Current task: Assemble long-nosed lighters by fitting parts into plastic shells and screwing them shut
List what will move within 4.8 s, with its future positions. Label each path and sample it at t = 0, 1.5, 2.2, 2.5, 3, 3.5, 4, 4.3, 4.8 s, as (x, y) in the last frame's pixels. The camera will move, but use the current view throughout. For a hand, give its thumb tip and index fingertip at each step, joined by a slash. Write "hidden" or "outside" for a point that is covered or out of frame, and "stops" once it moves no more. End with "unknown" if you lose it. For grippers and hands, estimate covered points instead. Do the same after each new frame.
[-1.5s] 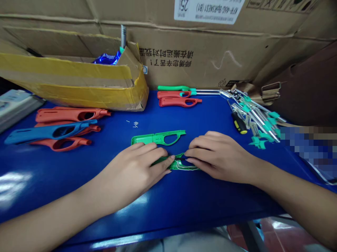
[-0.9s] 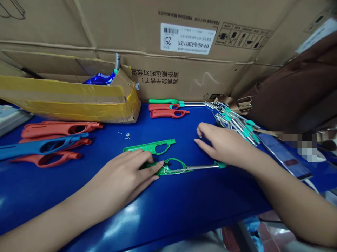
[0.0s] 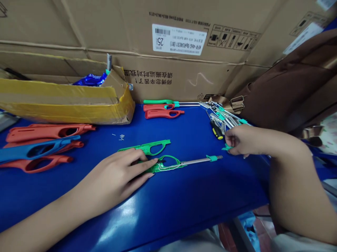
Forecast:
green lighter shell with metal nozzle: (165, 165) (164, 164) (157, 168) (155, 173) (157, 165) (158, 165) (160, 169) stops
teal plastic trigger: (228, 148) (203, 129) (172, 151) (163, 176) (163, 179) (158, 167) (167, 163) (165, 165) (163, 164)
teal plastic trigger: (226, 148) (197, 127) stops
left hand: (150, 174)/(160, 163) (148, 175)/(159, 163) (158, 173)/(164, 157) (158, 177)/(169, 165) (158, 183)/(167, 177) (157, 175)/(163, 164) stops
right hand: (233, 153)/(232, 149) (202, 132)/(202, 130) (177, 151)/(170, 153) (162, 161)/(161, 171) (160, 164)/(162, 171) (172, 171)/(171, 173) (180, 163)/(179, 169) (177, 165)/(176, 170) (179, 165)/(178, 172)

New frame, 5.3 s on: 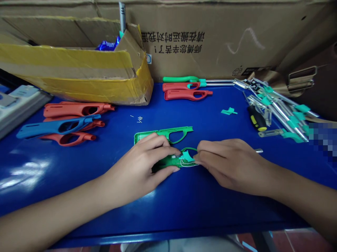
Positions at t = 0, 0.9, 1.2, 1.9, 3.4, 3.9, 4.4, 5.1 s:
right hand: (203, 158)/(199, 163) (201, 163)/(197, 165) (202, 163)/(196, 165) (202, 165)/(196, 166) (203, 161)/(198, 164) (199, 166)/(195, 161) (199, 163)/(196, 163) (198, 162)/(190, 159)

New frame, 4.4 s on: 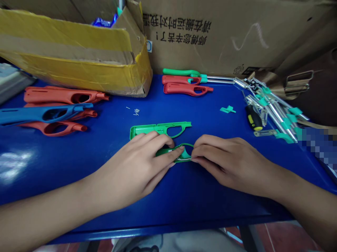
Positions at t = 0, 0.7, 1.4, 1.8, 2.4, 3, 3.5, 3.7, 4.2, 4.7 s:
teal plastic trigger: (185, 154) (183, 147) stops
left hand: (171, 162)/(186, 151) (171, 161)/(184, 152) (170, 161)/(180, 155) (169, 159)/(179, 155) (169, 160)/(180, 156) (170, 161)/(182, 156) (169, 160)/(180, 157) stops
right hand: (197, 160)/(193, 159) (196, 158)/(188, 155) (196, 165)/(198, 164) (196, 172)/(190, 157) (199, 157)/(193, 153) (194, 154)/(190, 154) (202, 150)/(199, 151) (202, 155)/(199, 156) (193, 153)/(190, 156) (195, 152)/(191, 153)

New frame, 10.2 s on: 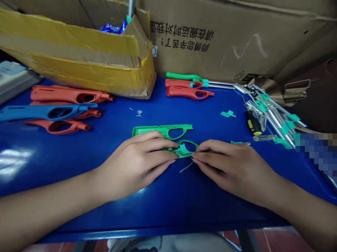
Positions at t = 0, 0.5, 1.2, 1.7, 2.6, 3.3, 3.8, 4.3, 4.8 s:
green lighter shell with metal nozzle: (179, 151) (179, 151) (180, 150) (187, 151) (191, 149) (194, 149) (194, 150) (186, 147) (185, 152)
teal plastic trigger: (184, 149) (183, 149) (183, 148) (187, 148) (191, 148) (194, 148) (195, 148) (192, 147) (192, 150)
small clear gas tank: hidden hidden hidden hidden (258, 109) (254, 107) (243, 101) (185, 161) (168, 149)
left hand: (173, 161)/(179, 158) (171, 161)/(181, 157) (173, 159)/(183, 157) (172, 158)/(187, 157) (170, 161)/(188, 155) (170, 160)/(190, 156) (175, 163)/(190, 156) (184, 170)/(196, 158) (175, 143)/(177, 147)
right hand: (199, 161)/(194, 162) (199, 161)/(193, 161) (199, 159)/(193, 160) (229, 120)/(227, 107) (266, 118)/(259, 113) (252, 116)/(257, 111) (241, 108)/(244, 108) (186, 172)/(188, 167) (201, 153)/(191, 148)

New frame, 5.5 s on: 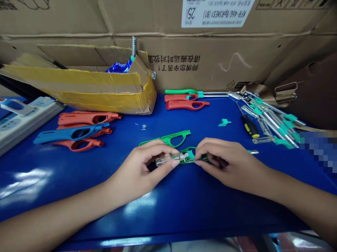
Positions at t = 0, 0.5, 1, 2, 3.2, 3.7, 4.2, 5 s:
left hand: (179, 161)/(182, 157) (178, 164)/(184, 159) (178, 162)/(185, 157) (178, 163)/(183, 159) (181, 165)/(186, 161) stops

